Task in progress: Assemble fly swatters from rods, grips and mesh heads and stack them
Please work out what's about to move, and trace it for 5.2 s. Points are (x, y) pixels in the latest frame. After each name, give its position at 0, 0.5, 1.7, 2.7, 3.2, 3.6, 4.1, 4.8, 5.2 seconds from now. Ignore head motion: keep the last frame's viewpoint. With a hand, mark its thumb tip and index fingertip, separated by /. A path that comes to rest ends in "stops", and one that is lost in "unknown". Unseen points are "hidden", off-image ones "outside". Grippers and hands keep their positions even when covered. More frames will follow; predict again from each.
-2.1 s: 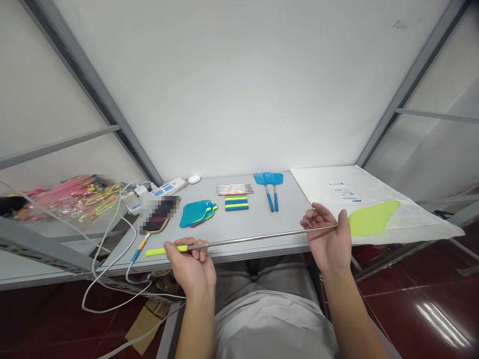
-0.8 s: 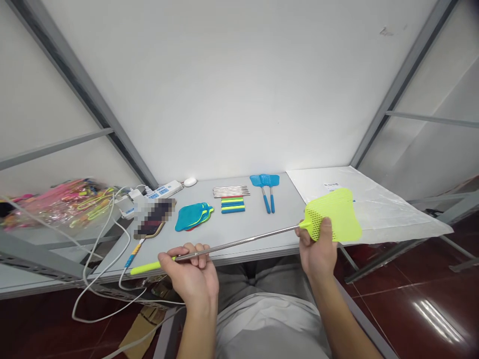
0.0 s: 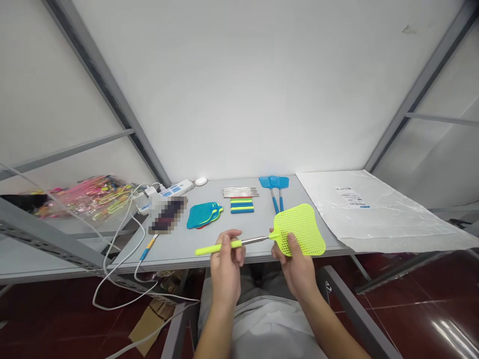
lime green fly swatter: (262, 238) (293, 232) (276, 185) (273, 189) (274, 190) (275, 190) (275, 188) (275, 195) (275, 195)
left hand: (224, 235)/(237, 235) (262, 249)/(261, 238) (275, 197)/(275, 203) (277, 199)/(276, 209) (276, 199)/(277, 207) (275, 198)/(276, 205) (275, 197)/(275, 202) (236, 209)/(239, 205) (245, 218)/(248, 208)
right hand: (290, 232)/(278, 231) (312, 224)/(308, 223) (283, 209)/(279, 208) (283, 209)/(280, 207) (284, 209)/(280, 207) (284, 208)/(280, 206) (284, 208)/(280, 207) (272, 202)/(270, 201) (238, 181)/(239, 185)

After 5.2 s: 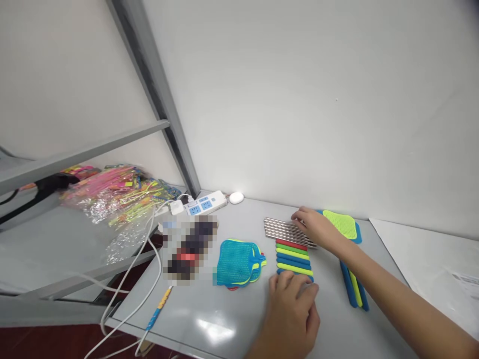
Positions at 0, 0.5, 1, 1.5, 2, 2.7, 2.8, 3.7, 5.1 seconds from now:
telescopic metal rod: (287, 221) (286, 222) (306, 208) (397, 329) outside outside outside outside outside
blue handle grip: (296, 276) (299, 280) (301, 277) (301, 285) (312, 327) outside outside outside outside
left hand: (314, 305)/(321, 290) (310, 301)/(315, 296) (301, 292)/(309, 285) (307, 297)/(310, 295) (313, 343)/(321, 335) outside outside outside unknown
right hand: (296, 219)/(293, 221) (284, 220)/(283, 222) (312, 212)/(308, 210) (411, 350)/(402, 336) outside unknown

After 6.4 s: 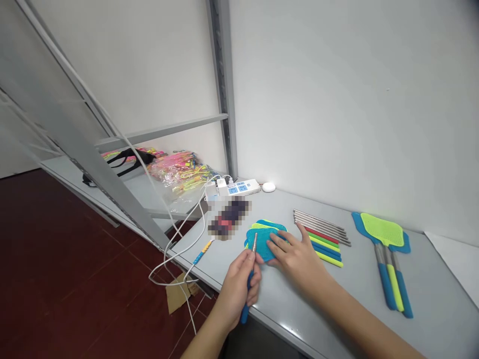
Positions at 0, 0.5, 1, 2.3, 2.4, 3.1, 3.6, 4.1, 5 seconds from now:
telescopic metal rod: (254, 245) (401, 181) (373, 265) (386, 277) (391, 281) (391, 284) (414, 294) (416, 277) outside
blue handle grip: (248, 294) (362, 224) (346, 287) (335, 283) (332, 287) (340, 288) hidden hidden (319, 269)
blue mesh swatter head: (266, 242) (393, 209) (444, 249) (439, 274) (446, 278) (448, 282) outside outside outside
left hand: (255, 251)/(261, 262) (392, 179)/(406, 203) (375, 262)/(373, 282) (391, 282)/(396, 308) (395, 287)/(395, 310) (398, 287)/(399, 300) (425, 305)/(407, 321) (394, 282)/(372, 290) (380, 296)/(377, 299)
right hand: (270, 257)/(266, 245) (395, 218)/(386, 219) (449, 255)/(454, 278) (430, 279)/(420, 303) (424, 279)/(422, 305) (418, 287)/(417, 305) (416, 294)/(408, 307) unknown

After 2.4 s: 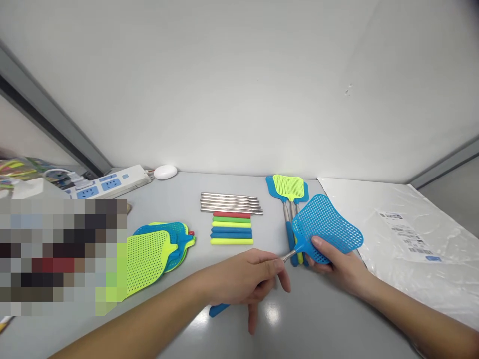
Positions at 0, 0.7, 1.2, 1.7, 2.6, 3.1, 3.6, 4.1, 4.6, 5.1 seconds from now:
telescopic metal rod: (285, 258) (285, 262) (303, 262) (303, 244) (351, 267) (352, 259) (329, 214) (305, 196) (380, 247) (358, 239)
blue handle grip: (223, 306) (231, 304) hidden hidden (218, 276) (217, 261) (162, 211) (111, 192) (204, 239) (161, 216)
blue mesh swatter head: (325, 229) (326, 234) (347, 244) (385, 248) outside outside outside outside hidden hidden
left hand: (287, 265)/(289, 292) (289, 264)/(292, 277) (311, 274)/(300, 295) (286, 261)/(269, 280) (281, 273)/(280, 276) (286, 260)/(280, 260) (233, 216)/(229, 216) (191, 195)/(192, 196) (275, 247)/(260, 240) (229, 218)/(215, 229)
right hand: (312, 237)/(312, 262) (307, 251)/(308, 267) (305, 261)/(301, 274) unknown

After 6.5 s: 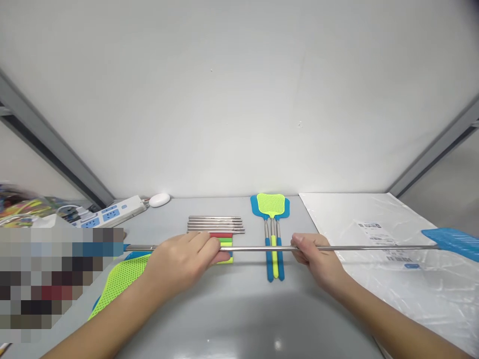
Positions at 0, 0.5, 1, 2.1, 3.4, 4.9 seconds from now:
telescopic metal rod: (281, 248) (263, 242) (267, 216) (308, 226) (302, 230) (310, 247)
blue handle grip: (99, 248) (66, 246) (60, 226) (195, 236) (181, 237) (201, 250)
blue mesh swatter head: (457, 242) (421, 226) (390, 201) hidden (410, 220) (410, 231)
left hand: (224, 253)/(205, 257) (200, 248)/(187, 248) (153, 223)/(140, 227) (199, 242)/(191, 241) (186, 238)/(173, 245) (208, 254)/(190, 258)
right hand: (293, 234)/(311, 258) (311, 224)/(330, 247) (348, 197)/(359, 218) (318, 213)/(333, 235) (315, 215)/(328, 241) (301, 237)/(314, 264)

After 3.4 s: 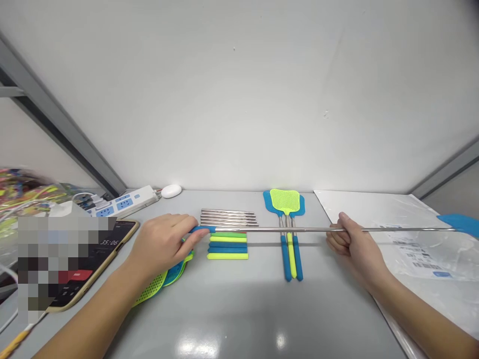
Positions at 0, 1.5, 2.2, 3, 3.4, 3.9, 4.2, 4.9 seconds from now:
telescopic metal rod: (329, 229) (339, 248) (373, 288) (305, 234) (317, 248) (273, 217) (268, 214) (275, 253)
blue handle grip: (198, 229) (219, 244) (265, 283) (214, 230) (232, 247) (197, 219) (194, 218) (247, 259)
blue mesh swatter head: (463, 225) (467, 238) outside (424, 245) (440, 251) (366, 217) (360, 210) (337, 241)
left hand: (203, 231)/(190, 238) (227, 248)/(208, 252) (276, 292)/(251, 290) (219, 234)/(210, 234) (232, 251)/(221, 256) (204, 225)/(195, 224) (201, 222)/(193, 223) (250, 265)/(233, 272)
right hand: (340, 214)/(353, 241) (324, 236)/(338, 266) (300, 276)/(322, 304) (329, 227)/(341, 252) (325, 240)/(338, 265) (350, 214)/(347, 238) (352, 212)/(355, 231) (314, 252)/(307, 250)

